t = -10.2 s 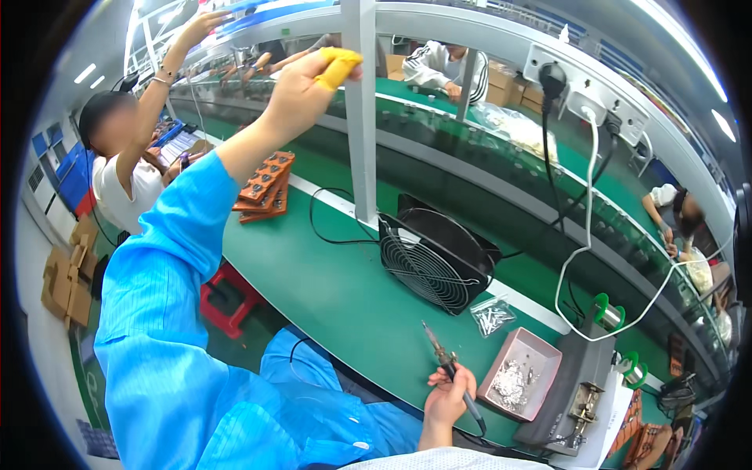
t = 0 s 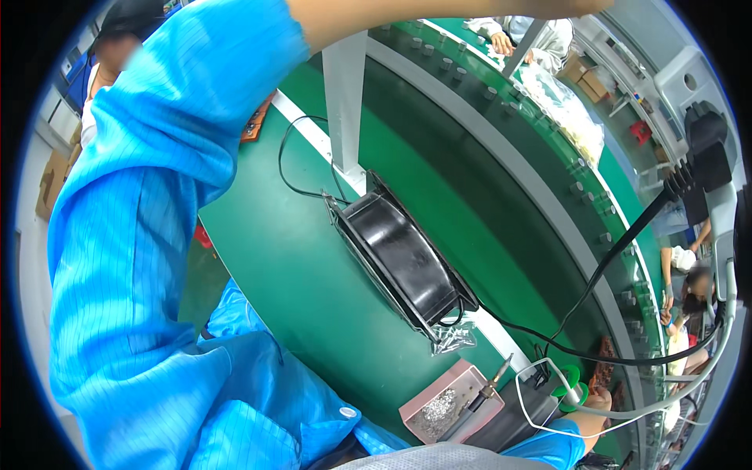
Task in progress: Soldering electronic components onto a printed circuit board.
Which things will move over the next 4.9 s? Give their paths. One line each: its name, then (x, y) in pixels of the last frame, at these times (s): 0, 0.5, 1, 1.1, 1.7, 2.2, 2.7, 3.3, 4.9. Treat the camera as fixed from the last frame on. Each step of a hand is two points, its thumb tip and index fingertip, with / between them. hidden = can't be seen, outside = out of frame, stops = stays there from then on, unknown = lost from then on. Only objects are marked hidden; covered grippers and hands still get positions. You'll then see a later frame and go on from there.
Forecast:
orange fixture plate with round circuit boards: hidden hidden hidden outside (291, 333) (314, 315) (325, 322) stops
soldering iron: (482, 397) (482, 397) (482, 397) (482, 397) (482, 397) (482, 397) (507, 396) (433, 431) (378, 396)
thin solder wire: hidden hidden hidden hidden hidden hidden (231, 312) (291, 257) hidden
right hand: (680, 285)/(672, 280) (673, 439)/(669, 428) unknown

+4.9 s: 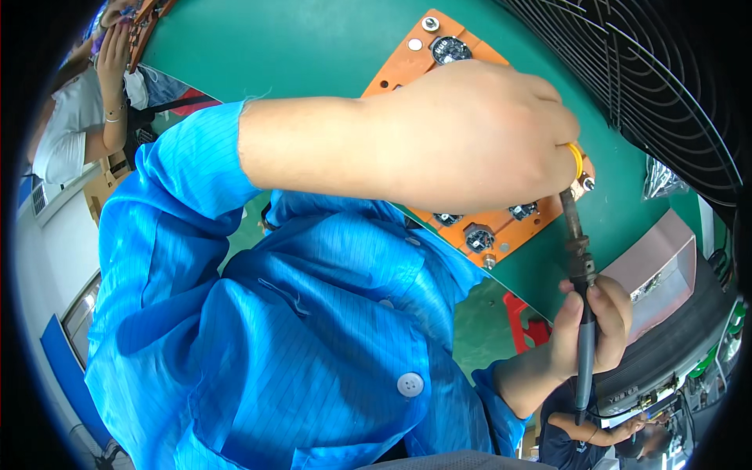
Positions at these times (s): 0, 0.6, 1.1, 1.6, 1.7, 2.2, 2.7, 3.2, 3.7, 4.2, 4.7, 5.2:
soldering iron: (582, 294) (585, 293) (635, 376) (553, 266) (556, 251) (563, 249) (560, 250) (526, 202) (524, 195) (520, 193) (504, 167) (502, 170)
left hand: (523, 172)/(527, 161) (513, 172)/(522, 155) (480, 90)/(487, 89) (472, 126)/(468, 111) (470, 126)/(473, 111) (485, 131)/(496, 119) (464, 130)/(474, 111) (428, 104)/(438, 82) (431, 105)/(440, 82) (430, 103)/(442, 81) (407, 70)/(405, 44) (411, 79)/(419, 60)
right hand: (568, 292)/(590, 290) (577, 314)/(600, 307) (638, 382)/(638, 365) (563, 280)/(587, 262) (565, 272)/(590, 256) (574, 272)/(598, 254) (575, 280)/(600, 262) (552, 237)/(580, 218) (553, 242)/(581, 221) (557, 243)/(582, 222) (542, 210)/(574, 187) (544, 217)/(572, 194)

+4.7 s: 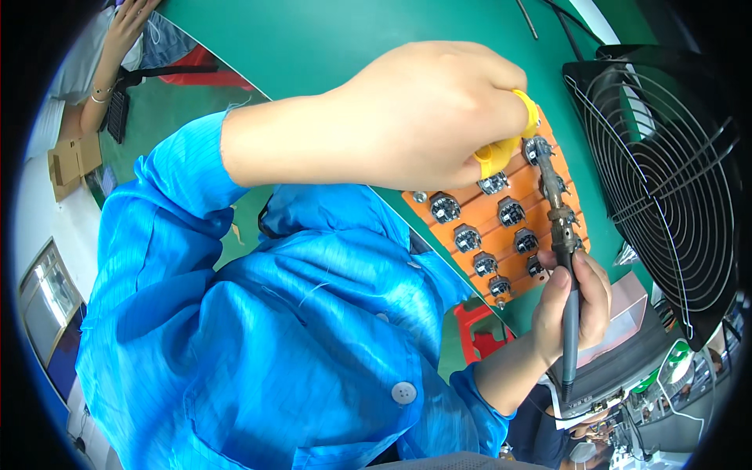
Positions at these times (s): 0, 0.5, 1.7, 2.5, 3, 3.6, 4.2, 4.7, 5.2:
soldering iron: (565, 261) (565, 262) (524, 277) (521, 281) (528, 294) (523, 295) (529, 312) (526, 307) (535, 330)
left hand: (489, 140)/(504, 125) (488, 148)/(502, 136) (455, 174)/(460, 166) (455, 174)/(462, 171) (474, 190)/(485, 184) (467, 197)/(481, 188) (488, 217)/(502, 213) (480, 209)/(501, 210) (501, 238)/(513, 236)
right hand: (552, 266)/(577, 256) (553, 272)/(576, 261) (520, 286)/(538, 275) (518, 292)/(535, 282) (525, 300)/(543, 293) (522, 302)/(540, 294) (524, 314)/(542, 308) (524, 309)/(539, 303) (527, 333)/(545, 327)

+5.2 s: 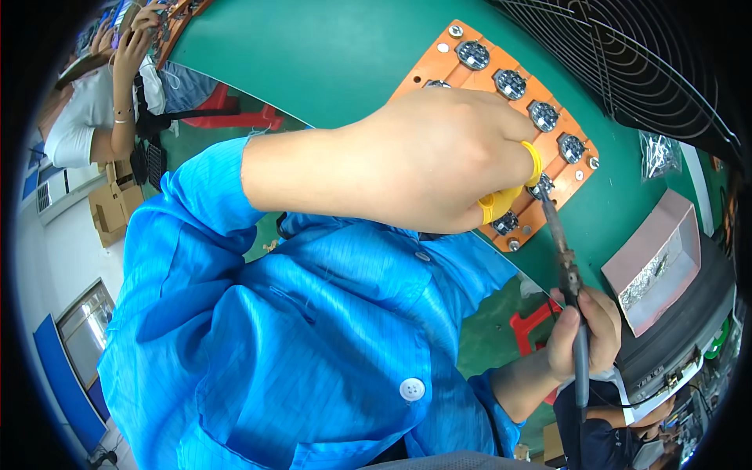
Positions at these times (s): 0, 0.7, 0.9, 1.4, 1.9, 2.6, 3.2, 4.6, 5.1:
orange fixture plate with round circuit boards: (493, 135) (493, 135) (493, 135) (500, 130) (510, 119) stops
soldering iron: (572, 296) (563, 285) (563, 283) (620, 346) (558, 312) (568, 310) (559, 290) (550, 277) (546, 284)
left hand: (490, 181)/(497, 171) (486, 177)/(495, 168) (479, 176)/(491, 164) (434, 181)/(478, 154) (477, 188)/(494, 172) (495, 184)/(509, 169) (498, 194)/(516, 172) (465, 175)/(466, 165) (448, 151)/(444, 143)
right hand: (564, 303)/(585, 290) (555, 290)/(576, 279) (555, 290)/(574, 280) (624, 359)/(625, 347) (556, 328)/(576, 315) (567, 335)/(587, 313) (551, 305)/(573, 293) (541, 291)/(561, 275) (544, 294)/(560, 280)

